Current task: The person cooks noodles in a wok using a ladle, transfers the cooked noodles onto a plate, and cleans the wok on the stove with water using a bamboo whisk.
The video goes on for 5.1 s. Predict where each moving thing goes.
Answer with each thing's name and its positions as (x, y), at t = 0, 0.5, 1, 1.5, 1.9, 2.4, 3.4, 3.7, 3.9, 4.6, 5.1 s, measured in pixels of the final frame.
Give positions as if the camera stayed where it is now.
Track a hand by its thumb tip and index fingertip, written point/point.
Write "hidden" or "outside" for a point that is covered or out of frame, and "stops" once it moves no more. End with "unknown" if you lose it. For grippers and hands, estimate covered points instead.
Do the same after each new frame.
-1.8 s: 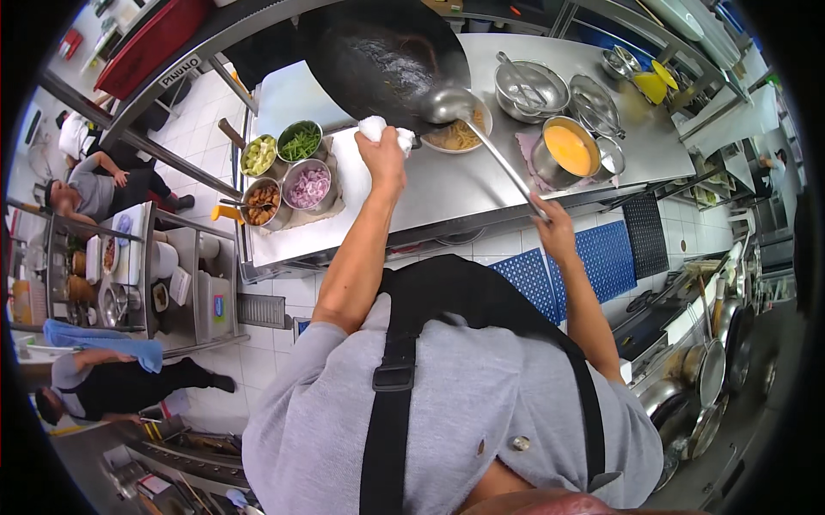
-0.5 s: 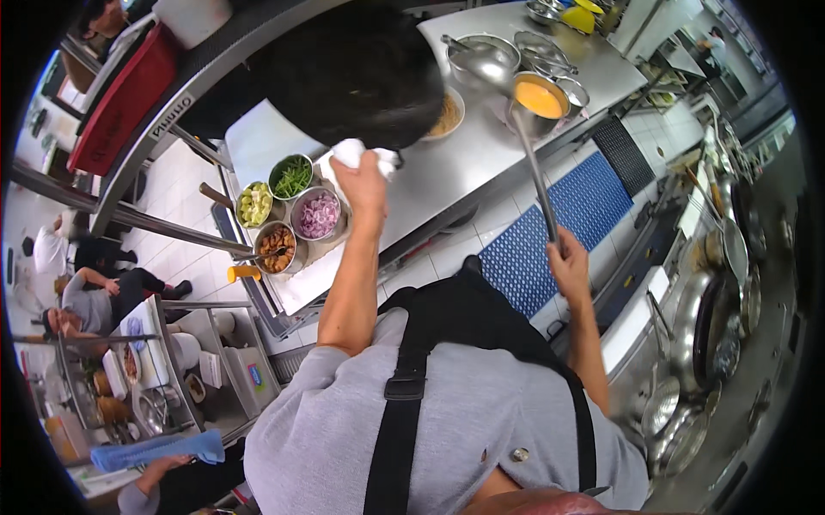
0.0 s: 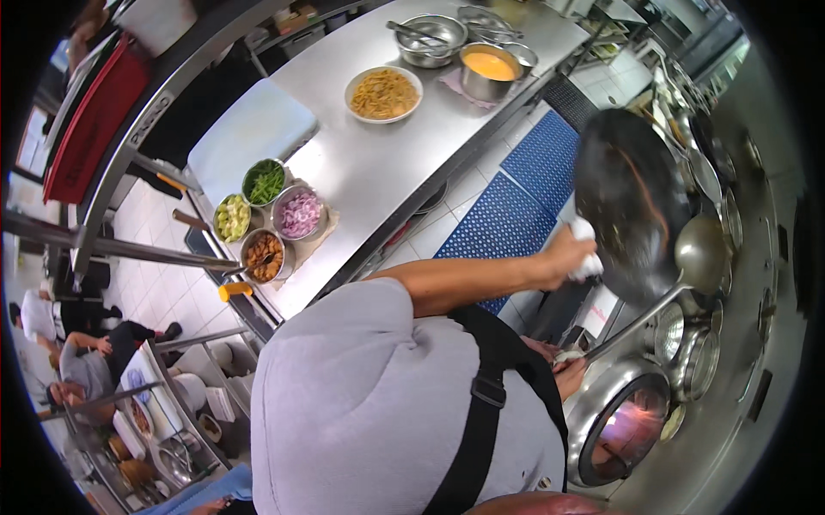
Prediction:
large black wok: (629, 206) (626, 390) (612, 395) stops
long steel ladle: (648, 313) (634, 421) (660, 411) (686, 403) (684, 352) (651, 402) (684, 361) (655, 398) (610, 406) (610, 381) (623, 361)
small white cloth: (584, 248) (601, 366) (589, 365) (580, 272) (565, 277) (579, 266) (588, 278) stops
bamboo whisk: hidden (534, 431) (534, 431) (534, 431) (534, 431) (534, 431) (534, 431) (534, 431) (534, 431) (593, 450) (624, 408)
left hand: (590, 248)/(590, 236) (600, 371)/(600, 372) (593, 368)/(586, 369) (579, 272)/(577, 270) (557, 282)/(568, 271) (570, 272)/(585, 251) (565, 270)/(568, 269) (584, 330)/(586, 334) (581, 387)/(568, 394) (595, 372)/(597, 369) (612, 326)/(624, 331)
right hand: (581, 356)/(572, 353) (574, 417)/(580, 419) (642, 416)/(643, 420) (666, 406)/(665, 410) (675, 361)/(674, 361) (625, 418)/(625, 413) (674, 373)/(671, 373) (633, 409)/(631, 409) (583, 409)/(585, 408) (545, 442)/(554, 456) (605, 427)/(609, 427)

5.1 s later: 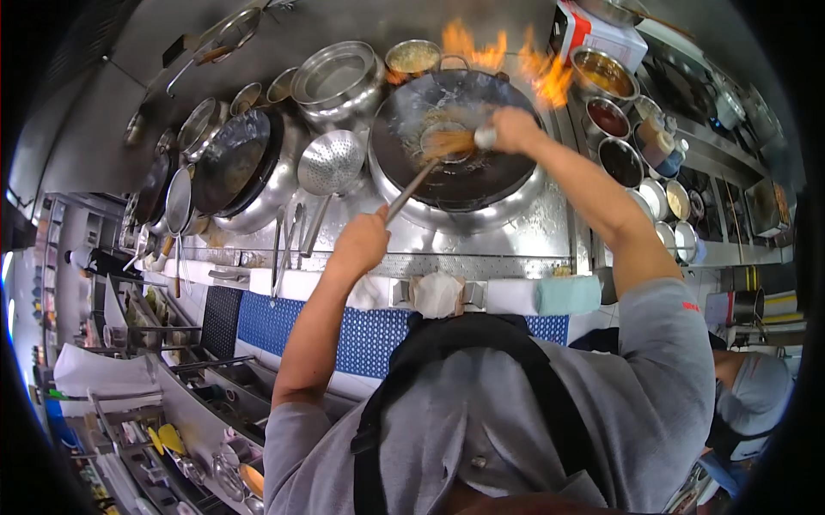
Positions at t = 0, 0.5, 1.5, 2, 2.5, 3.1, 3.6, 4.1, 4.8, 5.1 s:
long steel ladle: (414, 184) (417, 186) (412, 188) (400, 189) (385, 189) (396, 195) (407, 212) (537, 244) (576, 236) (576, 236)
bamboo whisk: (462, 142) (457, 139) (444, 125) (453, 131) (456, 77) (476, 61) (510, 95) (483, 118) (434, 167) (449, 127)
left hand: (388, 233)/(384, 207) (390, 238)/(389, 210) (394, 222)/(404, 233) (383, 216)/(400, 219) (360, 275)/(354, 270) (399, 283)/(397, 254) (416, 291)/(414, 266) (493, 299)/(499, 268) (526, 321)/(532, 312) (395, 410)/(402, 411)
right hand: (491, 136)/(488, 129) (486, 147)/(477, 129) (479, 141)/(473, 121) (476, 140)/(472, 128) (504, 106)/(498, 80) (523, 85)/(520, 60) (525, 106)/(523, 87) (494, 121)/(495, 116) (470, 169)/(464, 156) (475, 138)/(473, 126)

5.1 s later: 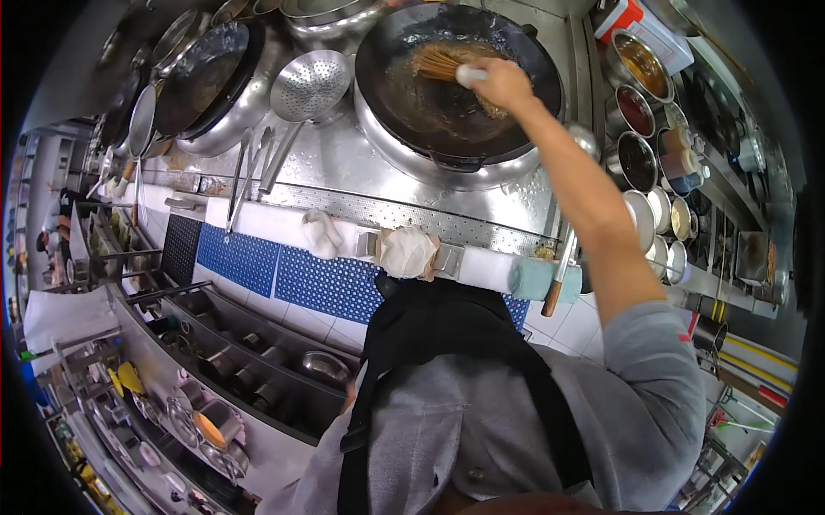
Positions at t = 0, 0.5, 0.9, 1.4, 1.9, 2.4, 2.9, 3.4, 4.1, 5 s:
bamboo whisk: (450, 68) (446, 65) (410, 59) (446, 67) (483, 42) (448, 58) (421, 103) (448, 41) (508, 113) (440, 43)
left hand: (347, 363)/(354, 364) (365, 387)/(371, 385) (357, 387)/(361, 386) (431, 201)/(423, 182) (474, 172)/(461, 173) (468, 171)/(457, 177) (465, 171)/(455, 176) (473, 171)/(461, 177) (469, 171)/(464, 170) (476, 170)/(472, 168)
right hand: (477, 86)/(477, 73) (463, 86)/(467, 72) (430, 87)/(436, 72) (452, 83)/(454, 69) (505, 72)/(502, 62) (469, 90)/(469, 71) (451, 125)/(449, 106) (473, 72)/(471, 64) (531, 122)/(528, 108) (455, 70)/(457, 66)

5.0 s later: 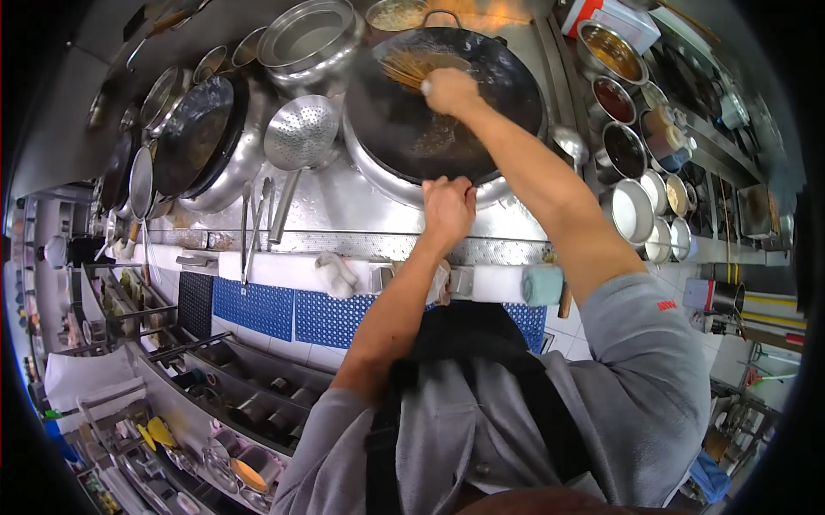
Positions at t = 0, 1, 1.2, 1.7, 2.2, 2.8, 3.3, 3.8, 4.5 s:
large black wok: (445, 106) (439, 105) (430, 112) (432, 109) (441, 124) (424, 142) (356, 127) (402, 109) (432, 112)
long steel ladle: (571, 212) (571, 212) (571, 212) (571, 212) (572, 206) (573, 201) (582, 202) (520, 24) (324, 47)
bamboo whisk: (412, 75) (395, 83) (413, 160) (397, 104) (570, 210) (531, 253) stops
left hand: (469, 191)/(465, 190) (470, 192)/(466, 190) (460, 193)/(453, 189) (462, 193)/(447, 198) (478, 212)/(462, 216) (465, 244)/(445, 259) (431, 217)/(424, 246) (468, 196)/(457, 204) (476, 194)/(463, 194)
right hand: (432, 99)/(433, 95) (430, 102)/(430, 91) (460, 169)/(447, 150) (428, 111)/(423, 101) (564, 256)/(582, 232) (571, 270)/(577, 258) (588, 257)/(589, 259) (539, 98)/(529, 85) (335, 61)/(337, 63)

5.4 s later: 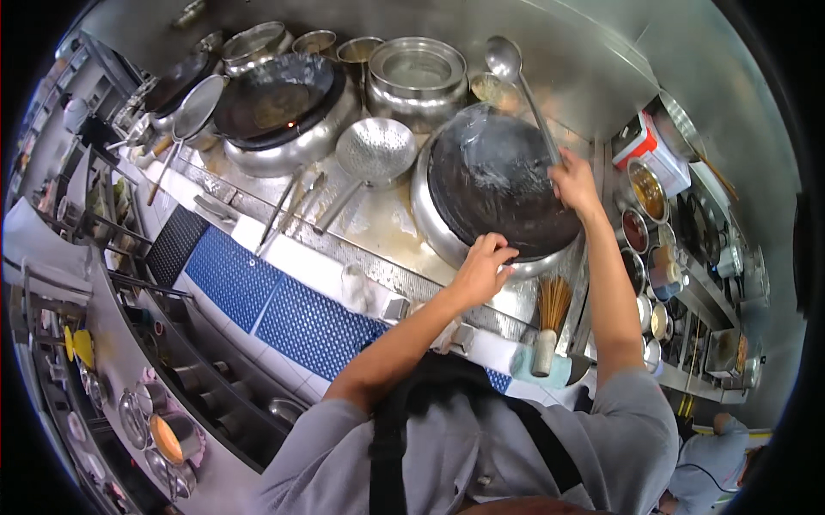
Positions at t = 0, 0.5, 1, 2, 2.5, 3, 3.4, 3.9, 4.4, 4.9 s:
long steel ladle: (534, 109) (484, 37) (455, 88) (454, 95) (426, 249) (488, 348) (564, 340) (585, 131) (441, 87) (428, 148)
perforated steel skimmer: (374, 154) (374, 154) (371, 157) (368, 169) (368, 143) stops
left hand: (510, 269)/(515, 256) (308, 352)/(302, 348) (347, 232)/(335, 213) (350, 240)/(341, 228) (346, 210)/(340, 197) (325, 253)/(322, 242) (343, 355)/(341, 354) (323, 373)/(323, 374) (332, 418)/(327, 415) (296, 357)/(298, 362)
right hand: (550, 170)/(550, 150) (491, 68)/(493, 55) (477, 101)/(478, 102) (479, 116)/(478, 121) (459, 294)/(456, 284) (520, 414)/(512, 391) (574, 407)/(577, 386) (592, 187)/(595, 168) (448, 101)/(448, 102) (455, 176)/(450, 184)

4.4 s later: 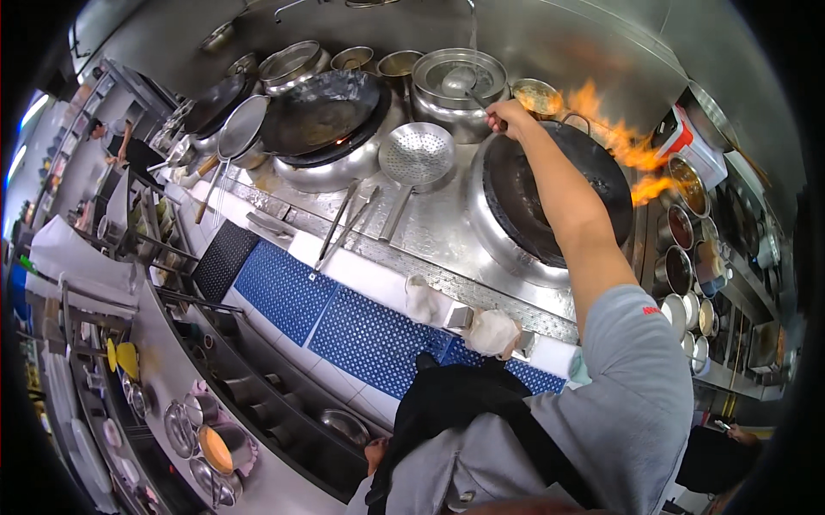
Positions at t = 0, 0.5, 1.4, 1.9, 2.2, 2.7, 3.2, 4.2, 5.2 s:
long steel ladle: (477, 99) (479, 160) (586, 383) (595, 373) (609, 205) (490, 94) (529, 119) (616, 293) (639, 292)
bamboo whisk: (600, 328) (600, 328) (600, 328) (600, 328) (600, 328) (600, 328) (600, 328) (600, 328) (542, 180)
left hand: (388, 433)/(383, 429) (352, 375)/(354, 379) (363, 374)/(361, 375) (418, 358)/(422, 354) (498, 362)/(503, 346) (497, 355)/(493, 341) (493, 356)/(497, 339) (552, 261)/(540, 260) (559, 268)/(547, 268)
right hand: (487, 112)/(487, 113) (509, 186)/(505, 194) (558, 446)/(571, 427) (556, 429)/(578, 412) (595, 279)/(609, 257) (501, 113)/(500, 112) (565, 150)/(562, 153) (598, 355)/(619, 341) (565, 199)/(565, 194)

